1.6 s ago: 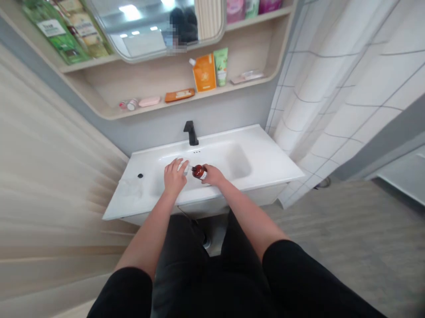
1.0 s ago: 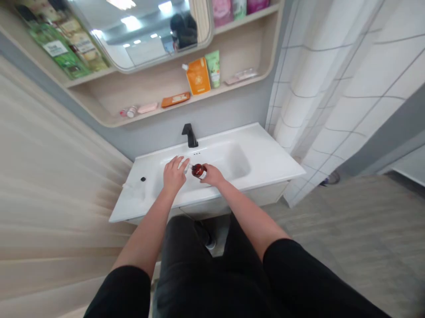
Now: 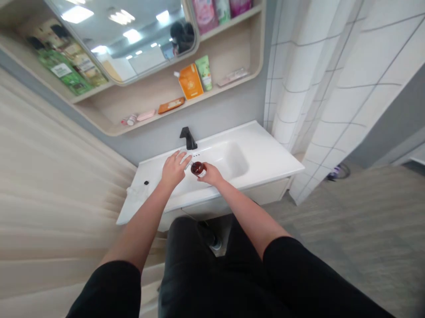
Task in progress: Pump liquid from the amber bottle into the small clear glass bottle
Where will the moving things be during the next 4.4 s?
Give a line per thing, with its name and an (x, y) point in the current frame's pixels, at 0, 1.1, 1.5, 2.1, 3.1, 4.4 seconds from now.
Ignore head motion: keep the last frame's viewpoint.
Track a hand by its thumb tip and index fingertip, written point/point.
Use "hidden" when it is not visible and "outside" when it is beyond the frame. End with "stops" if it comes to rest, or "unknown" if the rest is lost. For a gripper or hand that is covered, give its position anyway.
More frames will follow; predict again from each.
amber bottle: (199, 170) (200, 167) (200, 167) (201, 168) (199, 171) (265, 149)
small clear bottle: (185, 160) (190, 153) (191, 152) (192, 152) (180, 165) (180, 181)
left hand: (182, 167)/(192, 157) (187, 161)/(199, 156) (191, 163)/(201, 159) (192, 164)/(202, 160) (182, 171)/(176, 157) (186, 186)/(179, 180)
right hand: (197, 180)/(200, 168) (196, 177)/(200, 163) (195, 177)/(199, 163) (195, 178)/(199, 164) (195, 181)/(198, 167) (255, 154)/(269, 147)

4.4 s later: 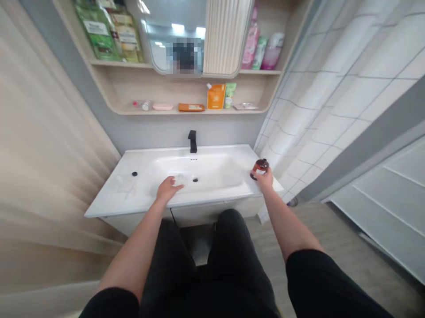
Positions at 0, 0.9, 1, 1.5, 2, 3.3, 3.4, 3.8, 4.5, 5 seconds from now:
small clear bottle: (177, 180) (187, 183) (189, 183) (195, 183) stops
white pump top with tube: (130, 192) (130, 192) (130, 192) (126, 194) (162, 187) (186, 181) (187, 183) (184, 182) (187, 182) (188, 182)
left hand: (183, 186)/(176, 179) (189, 192)/(186, 179) (191, 192)/(188, 178) (133, 193)/(123, 191) (165, 188)/(163, 185) (187, 184)/(187, 181) stops
right hand: (252, 171)/(261, 168) (188, 194)/(189, 177) (189, 192)/(191, 178) (191, 190)/(196, 179) (191, 191)/(193, 178) stops

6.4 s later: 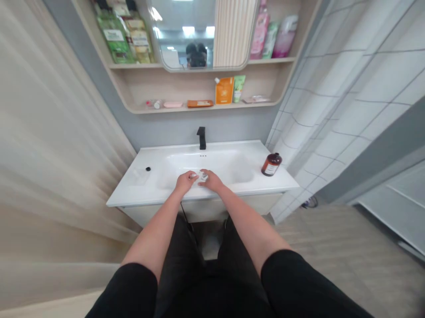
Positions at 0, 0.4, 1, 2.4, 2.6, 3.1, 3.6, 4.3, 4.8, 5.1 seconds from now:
amber bottle: (271, 164) (271, 164) (271, 164) (271, 164) (271, 164) (272, 164) (247, 167) (215, 173) stops
small clear bottle: (203, 178) (203, 177) (188, 173) (138, 186) stops
white pump top with tube: (195, 176) (195, 176) (181, 174) hidden hidden hidden hidden hidden hidden hidden
black bottle cap: (148, 169) (148, 169) (148, 169) (148, 169) (148, 169) (148, 169) (148, 169) (181, 164) (210, 159) (216, 164)
left hand: (197, 177)/(196, 176) (197, 177)/(196, 175) (190, 181)/(182, 170) (187, 183)/(184, 186) (186, 182)/(183, 187) (185, 183)/(182, 186) (177, 177)/(176, 175) (162, 165)/(157, 166) (211, 163)/(209, 160) (215, 168)/(215, 163)
right hand: (198, 185)/(199, 171) (198, 185)/(199, 171) (206, 168)/(203, 166) (201, 175)/(205, 181) (220, 171)/(222, 173) (264, 166)/(279, 159) (235, 171)/(242, 165) (210, 179)/(214, 170) stops

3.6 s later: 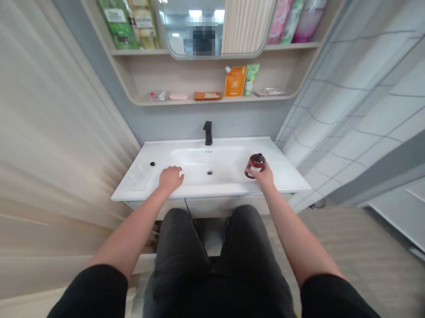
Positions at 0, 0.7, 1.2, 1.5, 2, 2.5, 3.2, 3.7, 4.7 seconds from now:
amber bottle: (255, 166) (221, 170) (221, 171) (221, 171) (221, 172) (222, 171) (217, 177) (126, 195) (131, 179)
black bottle cap: (152, 163) (187, 160) (218, 157) (224, 162) (224, 164) (224, 163) (216, 168) (113, 186) (121, 170)
left hand: (181, 174)/(180, 171) (167, 160)/(162, 161) (218, 161)/(216, 157) (221, 166)/(221, 161) (222, 168)/(225, 153) (222, 166)/(225, 156) (222, 179)/(216, 164) (135, 189)/(120, 183) (137, 176)/(117, 168)
right hand: (243, 170)/(250, 163) (216, 177)/(220, 167) (215, 178)/(220, 167) (215, 178)/(219, 168) (215, 178)/(218, 167) (216, 178)/(219, 167) (217, 186)/(213, 173) (219, 172)/(216, 170) (220, 174)/(218, 171)

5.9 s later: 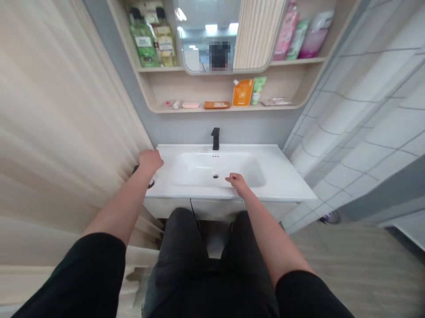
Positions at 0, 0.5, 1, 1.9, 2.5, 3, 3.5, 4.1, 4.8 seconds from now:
white pump top with tube: hidden hidden (208, 177) (207, 175) (208, 173) (209, 174) (212, 173) (211, 174) (206, 167)
left hand: (163, 161)/(160, 158) (169, 166)/(167, 165) (212, 175)/(212, 174) (215, 180)/(210, 174) (213, 176)/(211, 174) (215, 180)/(212, 174) (216, 180)/(212, 173) (214, 181)/(210, 169) (207, 170)/(206, 166)

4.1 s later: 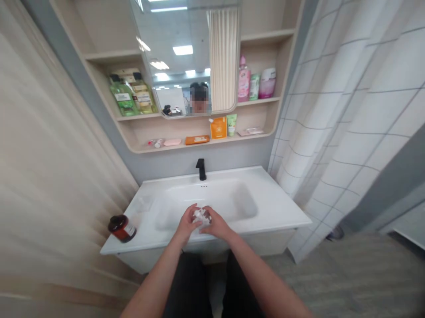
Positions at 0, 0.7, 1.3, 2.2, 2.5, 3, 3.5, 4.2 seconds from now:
small clear bottle: (204, 218) (203, 220) (204, 219) (203, 225) (226, 213) (263, 204) (264, 205) (205, 219)
white pump top with tube: (197, 214) (191, 208) (179, 210) (200, 214) (226, 207) (263, 196) stops
left hand: (202, 221)/(197, 206) (193, 210)/(192, 204) (184, 210)/(180, 209) (199, 211)/(199, 210) (191, 214)/(190, 213) (190, 216)/(190, 218) (190, 216)/(190, 217) (195, 227)/(194, 212)
right hand: (199, 234)/(202, 209) (199, 234)/(201, 208) (200, 234)/(203, 210) (199, 241)/(197, 210) (222, 226)/(223, 203) (260, 203)/(261, 193) (259, 202)/(260, 195) (204, 233)/(207, 207)

